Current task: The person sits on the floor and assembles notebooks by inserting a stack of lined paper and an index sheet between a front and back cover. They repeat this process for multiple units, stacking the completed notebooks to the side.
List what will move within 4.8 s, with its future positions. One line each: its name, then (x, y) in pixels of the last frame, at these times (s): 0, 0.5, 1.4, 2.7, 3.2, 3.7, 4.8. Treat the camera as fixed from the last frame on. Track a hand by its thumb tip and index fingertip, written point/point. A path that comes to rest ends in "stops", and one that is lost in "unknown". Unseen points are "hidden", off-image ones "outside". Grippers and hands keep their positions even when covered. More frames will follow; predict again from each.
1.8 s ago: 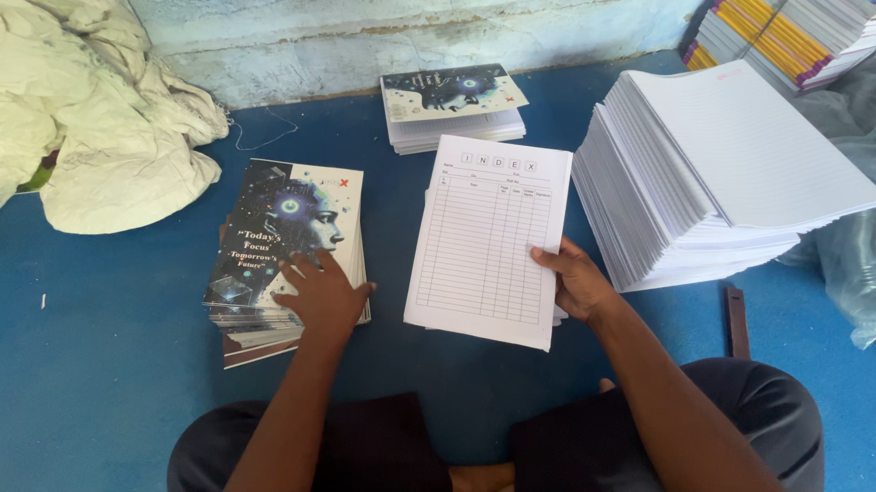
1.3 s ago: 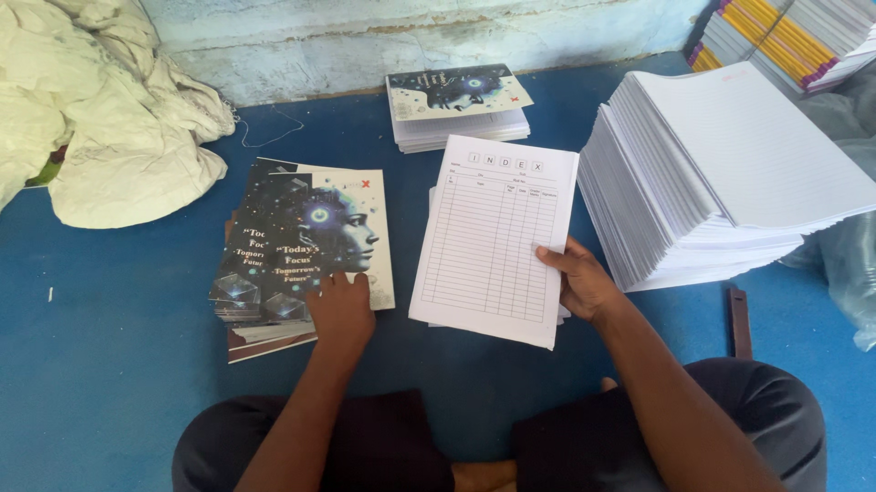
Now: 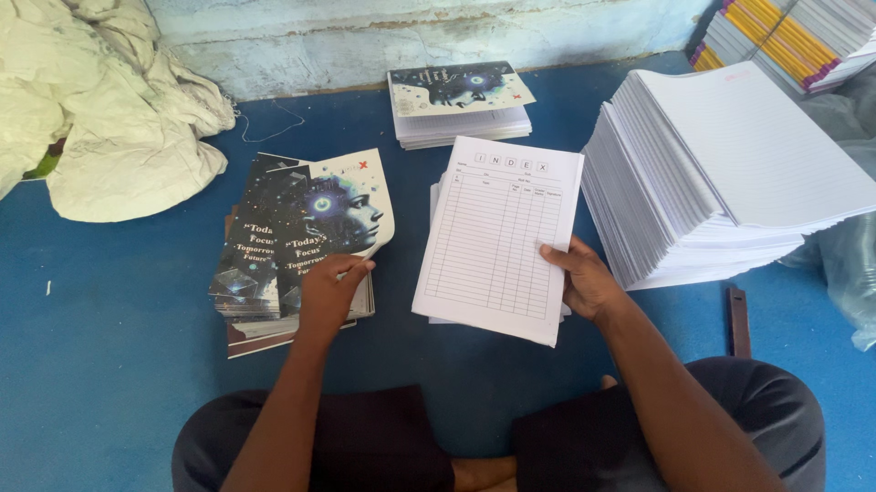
lined paper bundle with index page: (498, 239) (497, 239) (428, 243) (435, 216) (492, 202) hidden hidden
printed notebook cover with robot face: (331, 228) (335, 227) (336, 224) (351, 192) (413, 222) (458, 232) (465, 229)
left hand: (372, 265)/(366, 263) (356, 253)/(357, 262) (372, 269)/(366, 270) (293, 244)/(296, 230) (345, 245)/(350, 229) (388, 240)/(400, 231) (399, 230)/(416, 222)
right hand: (539, 247)/(534, 236) (538, 247)/(533, 234) (438, 251)/(438, 240) (430, 218)/(424, 202) (476, 238)/(468, 214) (509, 240)/(500, 219) (514, 240)/(504, 219)

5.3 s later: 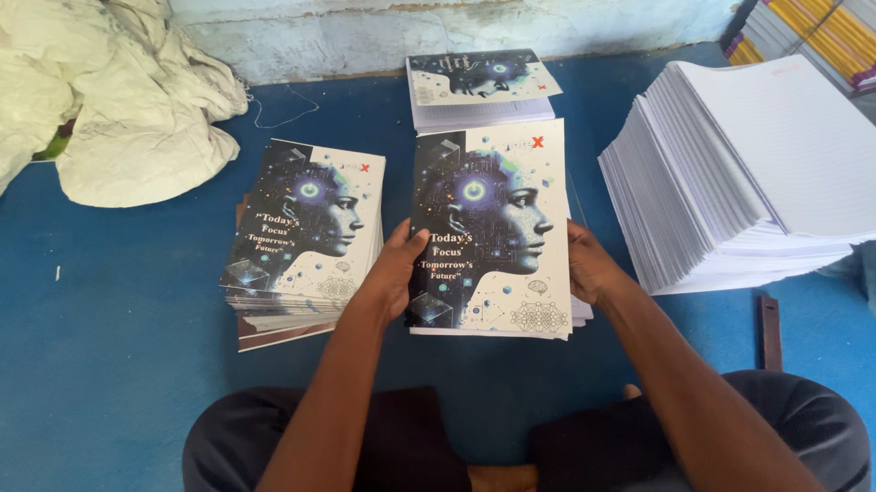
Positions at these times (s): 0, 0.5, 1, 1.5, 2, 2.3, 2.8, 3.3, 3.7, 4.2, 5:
printed notebook cover with robot face: (489, 228) (488, 225) (485, 225) (480, 230) (501, 174) (507, 117) (507, 67) (497, 94) (490, 87) (480, 77) (483, 71)
left hand: (426, 231)/(434, 221) (426, 227)/(437, 221) (421, 230)/(428, 221) (419, 224)/(429, 217) (384, 233)/(391, 234) (397, 243)/(404, 244) (401, 237)/(410, 240) (398, 226)/(410, 230) (402, 221)/(414, 227) (417, 231)/(425, 236) (427, 233)/(425, 239)
right hand: (537, 244)/(528, 229) (534, 241)/(531, 219) (537, 229)/(535, 210) (536, 244)/(526, 232) (548, 201)/(539, 188) (541, 145)/(536, 132) (515, 91)/(515, 87) (494, 111)/(495, 114) (484, 107)/(480, 108) (476, 102)/(472, 104) (505, 91)/(494, 128)

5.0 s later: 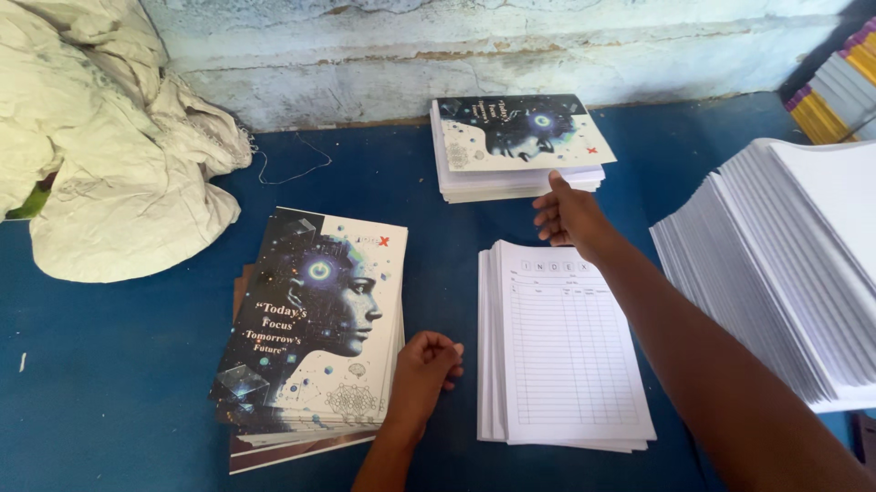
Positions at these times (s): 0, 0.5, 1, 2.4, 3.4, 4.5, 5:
bundle of lined paper: (839, 208) (839, 208) (839, 208) (839, 208) outside outside outside
left hand: (460, 347)/(456, 349) (491, 388)/(499, 365) (518, 434)/(525, 393) (489, 427)/(492, 414) (481, 421)/(486, 386) stops
right hand: (555, 172)/(538, 209) (585, 254)/(568, 276) (609, 317)/(600, 326) (679, 388)/(708, 348) (850, 279)/(875, 267) outside outside

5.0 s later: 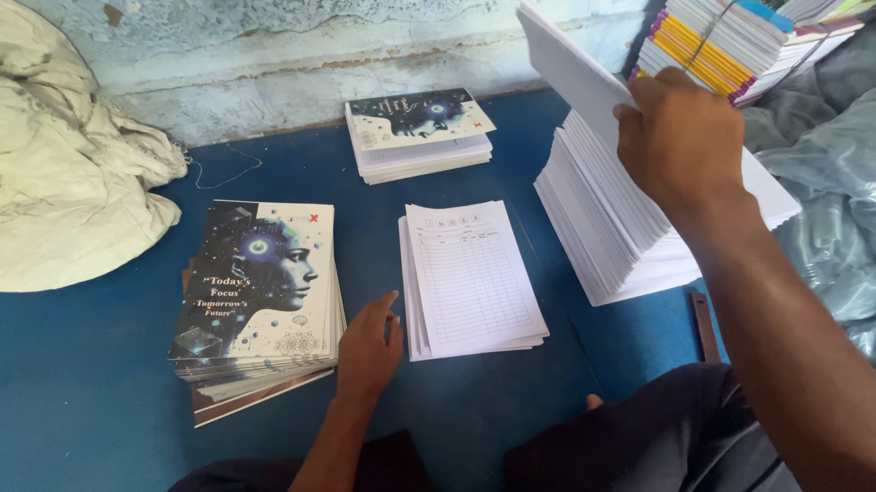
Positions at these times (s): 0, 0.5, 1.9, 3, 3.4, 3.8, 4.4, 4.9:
bundle of lined paper: (602, 89) (569, 117) (520, 237) (513, 237) (527, 232) (527, 227) stops
folded index sheet: (475, 276) (475, 276) (475, 276) (475, 276) (475, 276) (434, 266) (432, 266) (413, 263)
left hand: (396, 320)/(392, 293) (392, 318)/(389, 291) (473, 281)/(480, 279) (453, 275)/(459, 269) (457, 307)/(460, 305) (470, 359)/(461, 319) (457, 325)/(449, 321) (396, 296)/(401, 312)
right hand: (624, 109)/(637, 99) (594, 101)/(610, 89) (557, 220)/(544, 217) (550, 248)/(558, 224) (565, 243)/(575, 219) stops

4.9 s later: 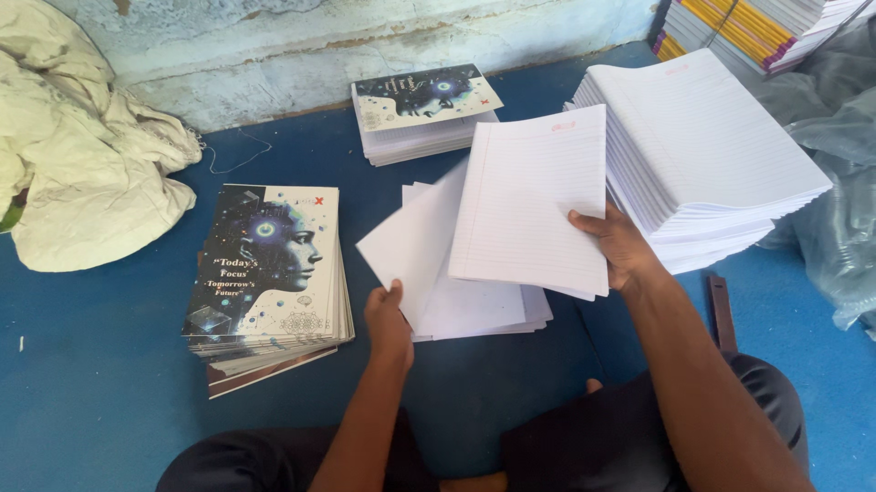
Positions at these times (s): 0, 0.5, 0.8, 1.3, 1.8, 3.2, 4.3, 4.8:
bundle of lined paper: (531, 202) (503, 230) (509, 242) (515, 190) (475, 230) (463, 233) (467, 227) (476, 227)
folded index sheet: (418, 246) (408, 227) (452, 232) (469, 245) (465, 241) (454, 236) (458, 230) (465, 231)
left hand: (396, 278)/(402, 294) (395, 274)/(402, 286) (427, 299)/(441, 289) (396, 257)/(403, 254) (400, 251)/(412, 245) (401, 246)/(416, 243) (420, 242)/(428, 241) (424, 248)/(436, 238)
right hand: (566, 217)/(581, 202) (533, 238)/(541, 223) (526, 244)/(533, 230) (520, 236)/(518, 219) (510, 250)/(507, 224) (499, 244)/(499, 215) (493, 251)/(494, 240) (495, 259)/(487, 239)

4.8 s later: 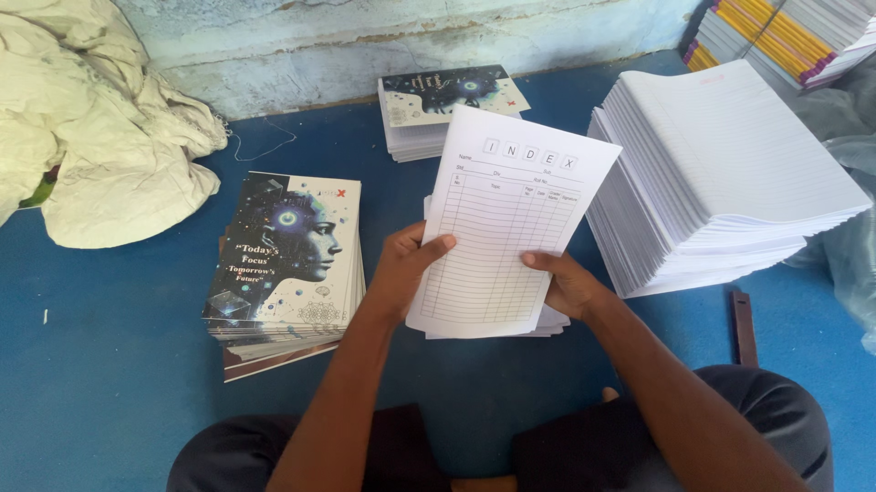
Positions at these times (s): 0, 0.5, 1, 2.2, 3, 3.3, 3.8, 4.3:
printed notebook cover with robot face: (287, 246) (287, 246) (287, 246) (322, 252) (319, 240) stops
bundle of lined paper: (504, 223) (481, 227) (490, 234) (492, 238) (496, 236) (494, 238) (493, 238) (479, 239)
folded index sheet: (504, 223) (481, 227) (490, 234) (492, 238) (496, 236) (494, 238) (493, 238) (479, 239)
left hand: (453, 240)/(464, 231) (430, 237)/(437, 234) (405, 245)/(411, 248) (357, 319)/(355, 290) (344, 282)/(342, 281) (342, 281)/(340, 284) (332, 280)/(338, 280) (319, 267)/(330, 273)
right hand: (522, 256)/(511, 236) (519, 251)/(512, 234) (529, 247)/(522, 230) (529, 248)/(524, 233) (532, 247)/(528, 231) (531, 249)/(526, 234) (530, 250)/(528, 233) (515, 249)/(516, 229)

